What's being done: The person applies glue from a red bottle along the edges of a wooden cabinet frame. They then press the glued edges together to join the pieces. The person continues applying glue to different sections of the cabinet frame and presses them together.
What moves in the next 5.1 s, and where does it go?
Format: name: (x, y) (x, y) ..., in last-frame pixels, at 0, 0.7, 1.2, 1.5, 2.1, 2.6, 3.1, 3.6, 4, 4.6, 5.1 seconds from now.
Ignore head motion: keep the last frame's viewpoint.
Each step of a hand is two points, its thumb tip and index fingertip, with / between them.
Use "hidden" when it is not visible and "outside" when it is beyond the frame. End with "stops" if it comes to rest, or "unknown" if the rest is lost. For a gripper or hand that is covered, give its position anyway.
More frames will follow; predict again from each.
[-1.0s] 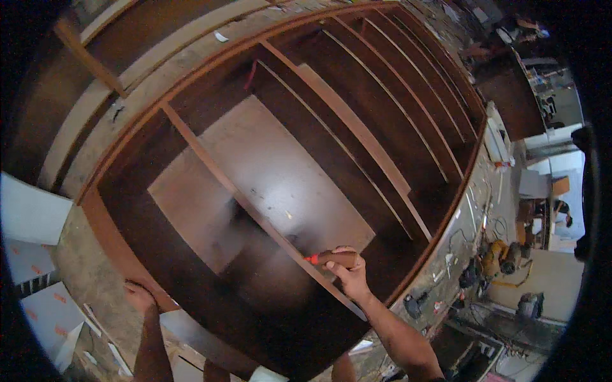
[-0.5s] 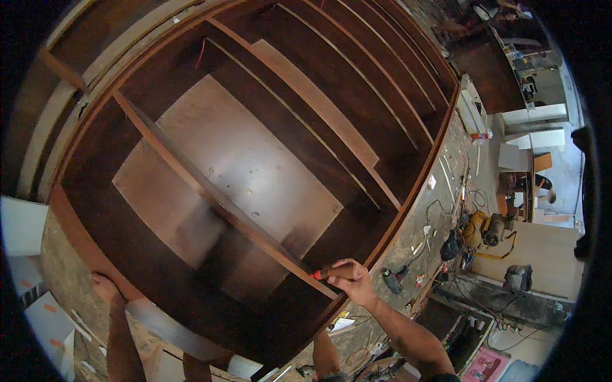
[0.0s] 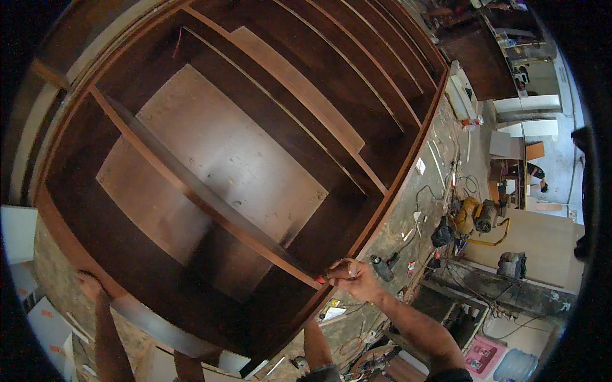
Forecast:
brown glue bottle with red cap: (338, 273) (336, 262) (214, 304) (353, 365) (497, 295) (509, 310) (529, 240) (532, 176) (524, 190) (463, 157) (420, 139)
left hand: (76, 270)/(79, 271) (90, 265)/(98, 266) (93, 267)/(102, 265) (146, 345)/(145, 345) outside outside outside (395, 368)/(384, 371) (380, 342)/(367, 338) (345, 209)/(335, 207) (307, 146)/(296, 150)
right hand: (334, 282)/(334, 272) (344, 245)/(331, 244) (235, 288)/(207, 286) (373, 345)/(362, 360) (505, 288)/(501, 294) (517, 306)/(512, 307) (533, 233)/(528, 248) (537, 171)/(534, 173) (529, 180)/(528, 187) (467, 144)/(462, 151) (429, 127)/(418, 128)

